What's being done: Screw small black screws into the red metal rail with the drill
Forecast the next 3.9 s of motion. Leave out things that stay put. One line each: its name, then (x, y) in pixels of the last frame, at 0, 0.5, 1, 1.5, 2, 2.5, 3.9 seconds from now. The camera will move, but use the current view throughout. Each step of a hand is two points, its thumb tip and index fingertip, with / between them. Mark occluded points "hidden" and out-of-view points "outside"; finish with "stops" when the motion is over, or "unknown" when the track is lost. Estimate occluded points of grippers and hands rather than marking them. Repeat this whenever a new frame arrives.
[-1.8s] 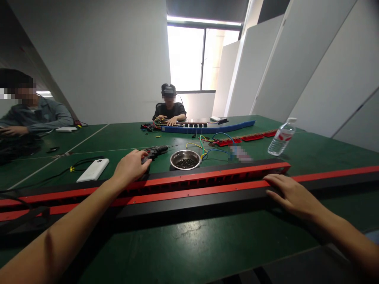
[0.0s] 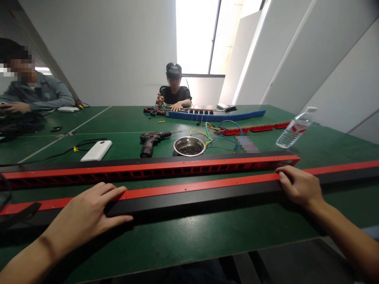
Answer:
black cordless drill: (149, 142) (150, 139) (145, 132) (133, 126) (136, 165) (138, 167) (140, 171)
left hand: (127, 215)/(125, 192) (155, 144)/(149, 143) (151, 132)/(149, 134) (146, 127)/(147, 132) (150, 165)/(150, 170) (147, 167)/(149, 168) (151, 169)/(154, 175)
right hand: (280, 174)/(277, 173) (214, 162)/(215, 163) (187, 154)/(186, 151) (190, 152)/(189, 154) (189, 145)/(188, 148) (193, 138)/(193, 143) (191, 138)/(193, 143)

